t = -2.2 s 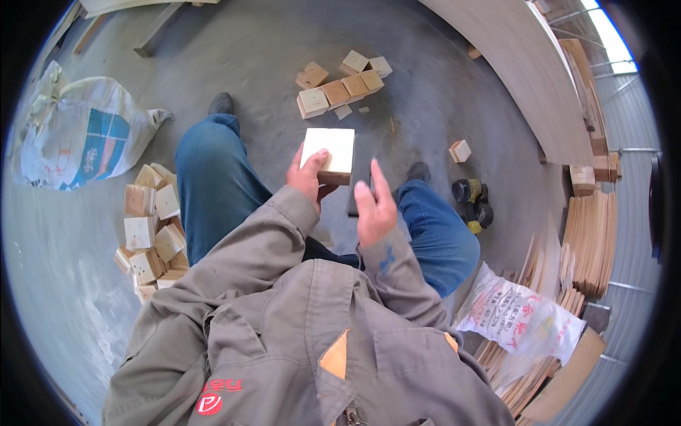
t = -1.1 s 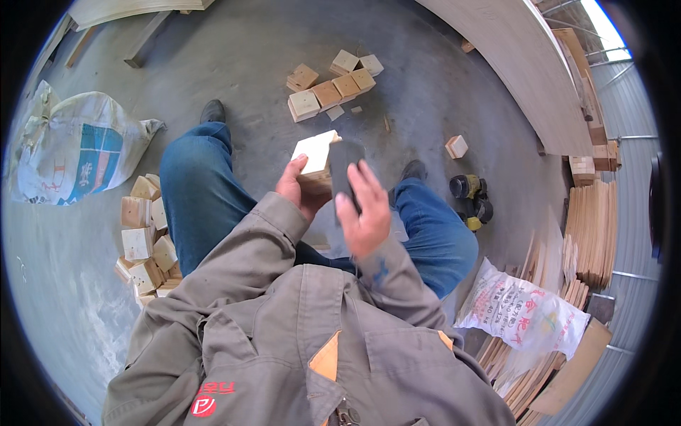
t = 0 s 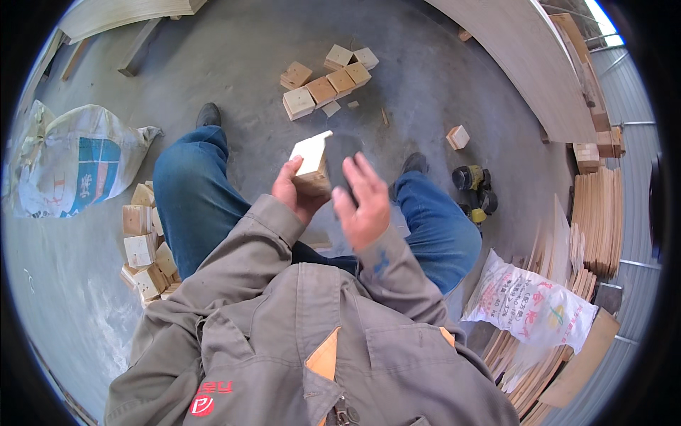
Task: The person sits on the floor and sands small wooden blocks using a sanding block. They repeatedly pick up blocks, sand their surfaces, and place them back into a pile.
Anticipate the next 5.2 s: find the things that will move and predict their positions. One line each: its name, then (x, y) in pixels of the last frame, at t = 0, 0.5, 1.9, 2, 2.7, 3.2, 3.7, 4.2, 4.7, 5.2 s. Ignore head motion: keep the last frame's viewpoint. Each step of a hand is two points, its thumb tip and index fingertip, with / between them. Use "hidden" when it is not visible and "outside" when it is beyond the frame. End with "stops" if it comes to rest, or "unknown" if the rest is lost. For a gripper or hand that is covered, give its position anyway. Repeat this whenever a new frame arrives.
pale plywood block: (312, 163) (321, 168) (313, 166) (309, 164) (307, 163) (317, 169) (318, 170) (322, 170) (327, 177) (325, 177)
dark gray sanding block: (344, 170) (356, 147) (358, 175) (352, 179) (347, 184) (354, 178) (355, 163) stops
left hand: (297, 158)/(316, 159) (300, 159)/(322, 159) (290, 149)/(304, 149) (289, 149)/(301, 150) (299, 158)/(305, 158) (302, 163)/(314, 162) (299, 162)/(316, 161) (300, 162)/(316, 161) (308, 168)/(325, 168) (308, 170)/(325, 169)
right hand: (342, 190)/(351, 161) (351, 167)/(361, 140) (363, 188)/(366, 165) (357, 191)/(361, 167) (350, 197)/(360, 172) (356, 191)/(364, 168) (356, 176)/(365, 153) (358, 168)/(364, 150) (363, 170)/(371, 152) (359, 174)/(368, 153)

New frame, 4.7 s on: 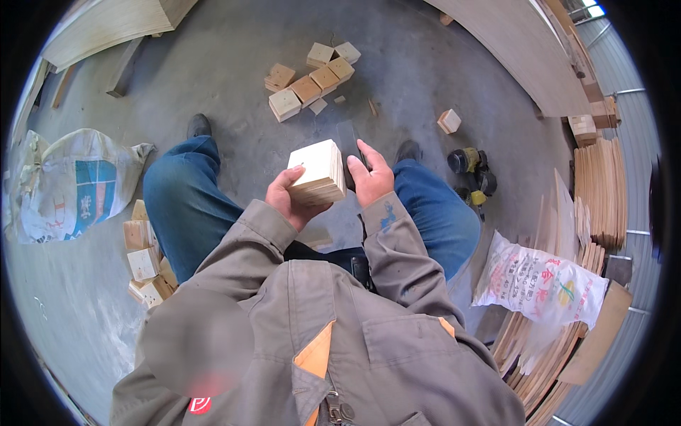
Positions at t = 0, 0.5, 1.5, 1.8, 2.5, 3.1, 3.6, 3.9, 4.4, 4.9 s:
pale plywood block: (317, 173) (315, 174) (302, 165) (320, 172) (321, 176) (306, 169) (300, 168) (303, 167) (298, 165) (294, 163)
dark gray sanding block: (349, 154) (345, 153) (336, 179) (371, 159) (367, 173) (351, 177) (343, 181) (345, 181) (341, 181) (340, 185)
left hand: (297, 165)/(315, 164) (297, 168)/(315, 166) (287, 163)/(306, 158) (291, 167)/(322, 160) (300, 175)/(322, 165) (283, 155)/(299, 151) (286, 160)/(294, 153) (292, 161)/(301, 160) (293, 164)/(298, 160) (283, 161)/(293, 156)
right hand: (352, 163)/(359, 144) (347, 167)/(355, 145) (340, 202)/(347, 172) (373, 165)/(380, 149) (374, 177)/(377, 161) (362, 185)/(358, 165) (351, 193)/(350, 169) (352, 193)/(351, 170) (349, 192)/(350, 169) (344, 196)/(350, 173)

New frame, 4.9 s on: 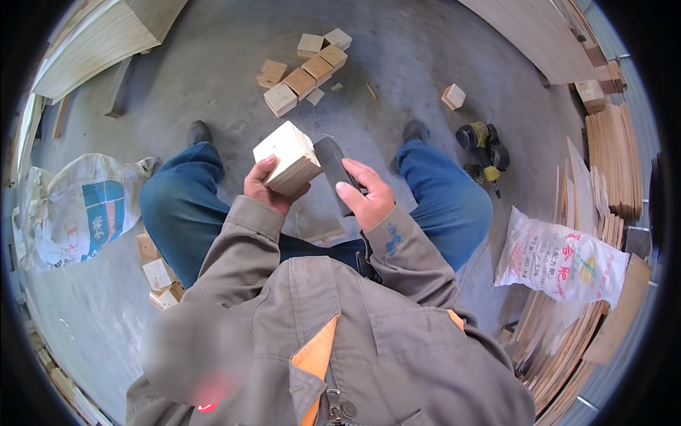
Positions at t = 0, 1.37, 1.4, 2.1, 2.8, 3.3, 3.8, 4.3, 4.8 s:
pale plywood block: (287, 158) (315, 173) (316, 177) (317, 179) (318, 173) (308, 168) (293, 159) (321, 175) (324, 193)
dark gray sanding block: (336, 175) (346, 164) (346, 163) (345, 159) (345, 162) (345, 164) (337, 171) (349, 160) (332, 161)
left hand: (274, 157)/(287, 150) (307, 176)/(302, 157) (308, 178)/(303, 158) (318, 187)/(296, 145) (321, 190)/(288, 144) (312, 180)/(291, 144) (301, 175)/(279, 138) (323, 201)/(307, 149) (328, 213)/(317, 167)
right hand: (342, 185)/(346, 161) (349, 157)/(346, 142) (350, 156)/(348, 141) (357, 159)/(354, 143) unknown

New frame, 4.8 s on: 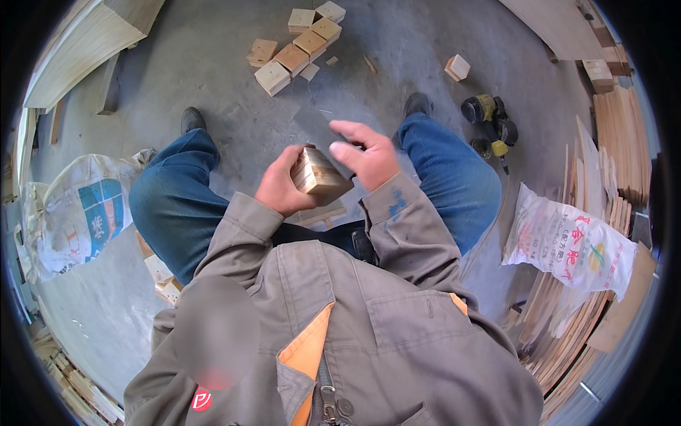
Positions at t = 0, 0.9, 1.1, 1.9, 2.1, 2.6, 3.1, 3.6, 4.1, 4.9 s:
pale plywood block: (318, 176) (315, 160) (310, 162) (306, 166) (316, 169) (312, 171) (288, 147) (279, 148) (283, 147) (278, 144)
dark gray sanding block: (326, 142) (355, 140) (336, 144) (326, 147) (344, 147) (344, 149) (334, 145) (323, 145) (330, 144) (331, 150)
left hand: (324, 197)/(311, 148) (320, 183)/(300, 141) (320, 185)/(299, 143) (318, 185)/(300, 148) (317, 182)/(304, 146) (305, 172)/(309, 144) (270, 140)/(278, 130) (269, 137)/(284, 137) (269, 136)/(282, 135) (265, 134)/(279, 132)
right hand: (341, 145)/(339, 125) (359, 145)/(363, 128) (339, 154)/(344, 132) (330, 158)/(331, 136) (349, 153)/(351, 135) (353, 154)/(351, 137) (342, 155)/(343, 135) (328, 158)/(333, 134) (331, 160)/(334, 133) (334, 169)/(335, 142)

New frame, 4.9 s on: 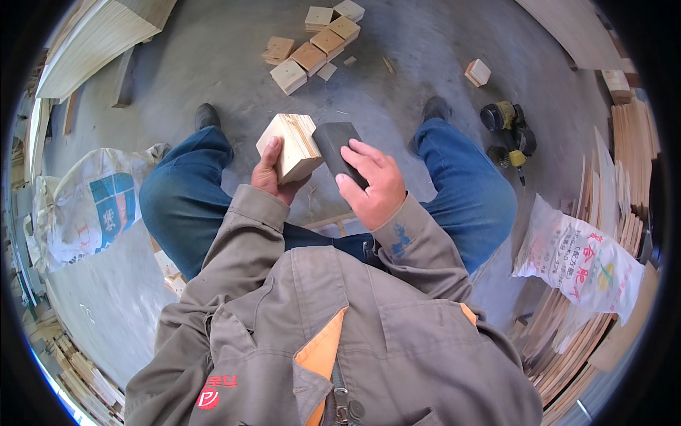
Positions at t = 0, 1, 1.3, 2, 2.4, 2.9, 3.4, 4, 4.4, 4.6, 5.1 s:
pale plywood block: (289, 148) (293, 150) (295, 153) (292, 150) (296, 155) (306, 157) (306, 156) (303, 154) (311, 158) (313, 161) (301, 154)
dark gray sanding block: (342, 158) (344, 151) (340, 137) (343, 151) (344, 139) (354, 128) (352, 135) (349, 135) (348, 135) (347, 136) (339, 148)
left hand: (276, 137)/(291, 135) (279, 139)/(294, 137) (282, 142)/(297, 139) (280, 140)/(294, 137) (283, 144)/(298, 141) (288, 149)/(306, 140) (271, 145)/(307, 138) (271, 140)/(305, 138) (298, 147)/(309, 146) (302, 150)/(314, 150) (293, 143)/(303, 145)
right hand: (344, 177)/(346, 149) (343, 174)/(345, 146) (340, 161)/(341, 134) (343, 173)/(344, 145) (340, 161)/(343, 134) (346, 144)/(354, 120) (358, 137)/(363, 123) (356, 137)/(361, 122) (353, 136)/(357, 124) (347, 140)/(356, 121) (338, 160)/(346, 134)

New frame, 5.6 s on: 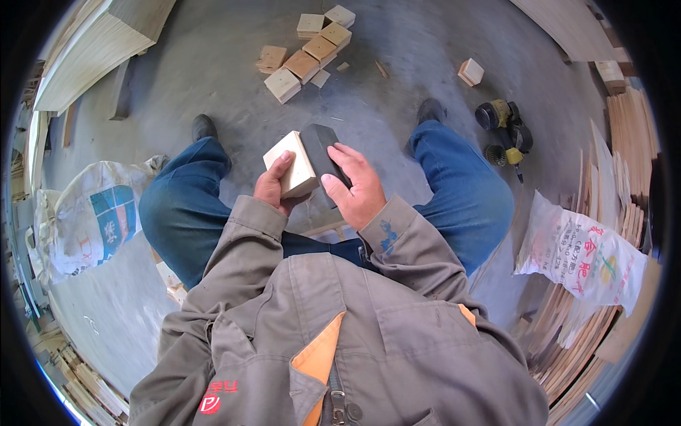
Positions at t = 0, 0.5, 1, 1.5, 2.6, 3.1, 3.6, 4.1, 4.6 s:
pale plywood block: (291, 164) (291, 163) (285, 163) (125, 178) (243, 257) (242, 255) (238, 264) (230, 265) (230, 265)
dark gray sanding block: (325, 161) (322, 158) (357, 151) (362, 149) (373, 166) (365, 174) (362, 173) (357, 170) (379, 140)
left hand: (287, 152)/(298, 155) (291, 154)/(301, 156) (291, 154)/(307, 150) (122, 181)/(139, 148) (251, 251)/(238, 253) (249, 249)/(238, 254) (246, 257)/(237, 266) (263, 247)/(265, 246) (256, 245)/(254, 245)
right hand: (328, 177)/(332, 149) (331, 171)/(335, 144) (359, 144)/(365, 133) (365, 140)/(370, 130) (369, 161)/(377, 150) (361, 170)/(369, 157) (358, 171)/(366, 157) (353, 168)/(359, 154) (386, 131)/(385, 123)

